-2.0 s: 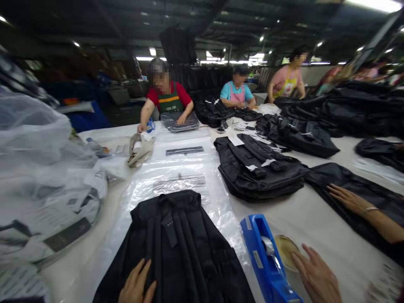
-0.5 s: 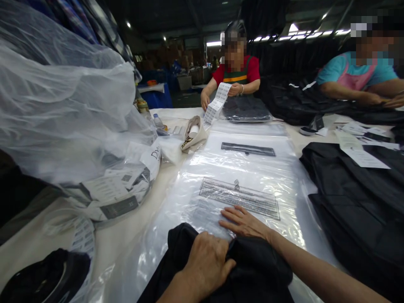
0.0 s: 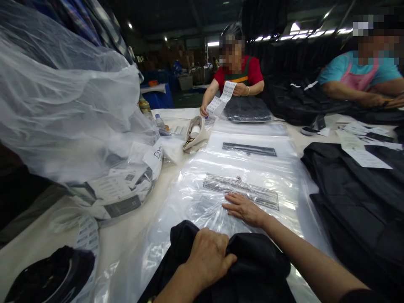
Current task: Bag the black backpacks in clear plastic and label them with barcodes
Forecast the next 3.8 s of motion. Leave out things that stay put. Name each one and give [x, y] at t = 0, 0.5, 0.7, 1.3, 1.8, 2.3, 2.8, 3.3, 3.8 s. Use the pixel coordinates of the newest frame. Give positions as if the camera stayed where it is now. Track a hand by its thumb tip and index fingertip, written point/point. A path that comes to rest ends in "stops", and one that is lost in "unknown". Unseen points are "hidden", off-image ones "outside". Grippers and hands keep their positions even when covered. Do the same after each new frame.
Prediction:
clear plastic bag: [235, 206] [234, 205] [233, 204] [237, 201] [233, 197] [235, 192] [236, 192] [238, 192] [235, 187]
left hand: [234, 258]/[224, 250] [232, 258]/[223, 251] [233, 259]/[222, 251] [240, 245]/[223, 245] [218, 210]/[220, 218] [223, 191]/[222, 196] [226, 185]/[223, 192] [227, 172]/[221, 182] [212, 185]/[211, 188]
right hand: [228, 215]/[221, 207] [226, 228]/[220, 223] [226, 215]/[223, 214] [227, 226]/[230, 225] [234, 184]/[237, 191] [239, 178]/[242, 184] [242, 180]/[241, 179] [236, 194]/[231, 192] [239, 193]/[244, 193]

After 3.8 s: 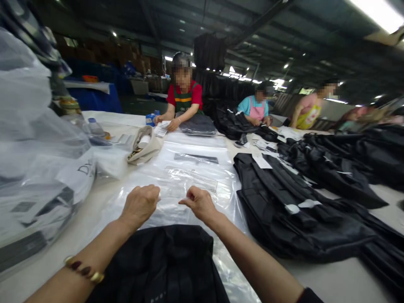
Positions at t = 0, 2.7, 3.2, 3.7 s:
clear plastic bag: [180, 195] [178, 198] [167, 221] [162, 259]
right hand: [184, 200]/[188, 199] [213, 222]/[211, 225] [219, 246]/[220, 268] outside

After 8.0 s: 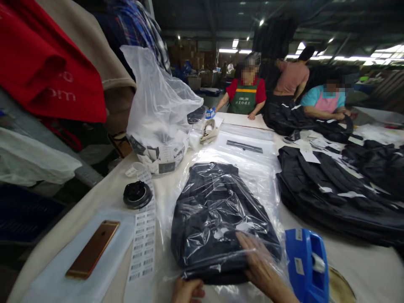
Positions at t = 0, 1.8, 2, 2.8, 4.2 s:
black backpack: [221, 223] [210, 213] [209, 215] [210, 243] [214, 225]
clear plastic bag: [224, 215] [210, 200] [209, 202] [216, 233] [217, 221]
right hand: [251, 261]/[237, 234] [222, 240]/[215, 225] [223, 240]/[217, 224] [251, 272]/[239, 250] [232, 250]/[228, 252]

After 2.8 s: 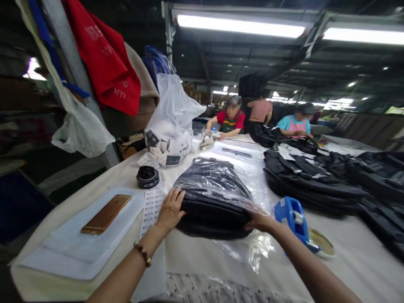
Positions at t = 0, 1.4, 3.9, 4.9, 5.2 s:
black backpack: [213, 200] [215, 193] hidden [222, 201] [222, 200]
clear plastic bag: [218, 192] [218, 190] [222, 205] stops
left hand: [181, 210]/[185, 192] [191, 206]/[194, 209] [166, 217]/[168, 222] [189, 234]/[186, 238] [227, 216]/[231, 204]
right hand: [247, 223]/[237, 208] [231, 212]/[227, 215] unknown

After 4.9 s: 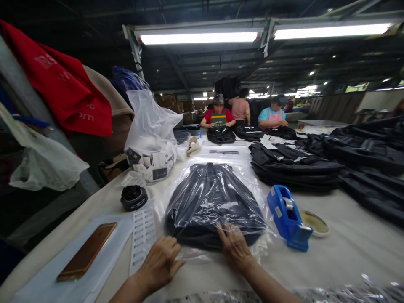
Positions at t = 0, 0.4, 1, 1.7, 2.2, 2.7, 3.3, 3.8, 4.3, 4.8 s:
left hand: [181, 249]/[178, 255] [219, 220]/[222, 206] [197, 212]/[197, 205] [201, 218]/[203, 209] [200, 222]/[206, 213] [200, 222]/[205, 212] [199, 221]/[204, 211] [198, 221]/[204, 211] [199, 222]/[205, 212] [202, 231]/[205, 213]
right hand: [227, 242]/[218, 225] [227, 243]/[219, 227] [214, 221]/[216, 208] [228, 213]/[224, 205] [233, 224]/[230, 211] unknown

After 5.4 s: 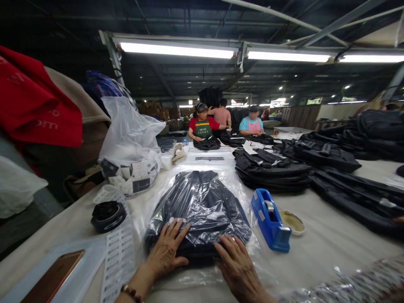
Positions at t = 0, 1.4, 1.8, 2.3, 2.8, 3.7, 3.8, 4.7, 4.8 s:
left hand: [184, 260]/[189, 226] [187, 262]/[207, 245] [188, 267]/[207, 245] [168, 262]/[186, 250] [188, 270]/[189, 249] [181, 266]/[181, 270] [181, 267]/[182, 267] [177, 271]/[174, 281] [178, 271]/[179, 275]
right hand: [225, 259]/[216, 245] [221, 299]/[210, 284] [232, 289]/[220, 274] [252, 262]/[243, 243] [240, 263]/[231, 257] [248, 271]/[234, 265] [246, 273]/[235, 270] [244, 287]/[231, 276] [234, 288]/[224, 276]

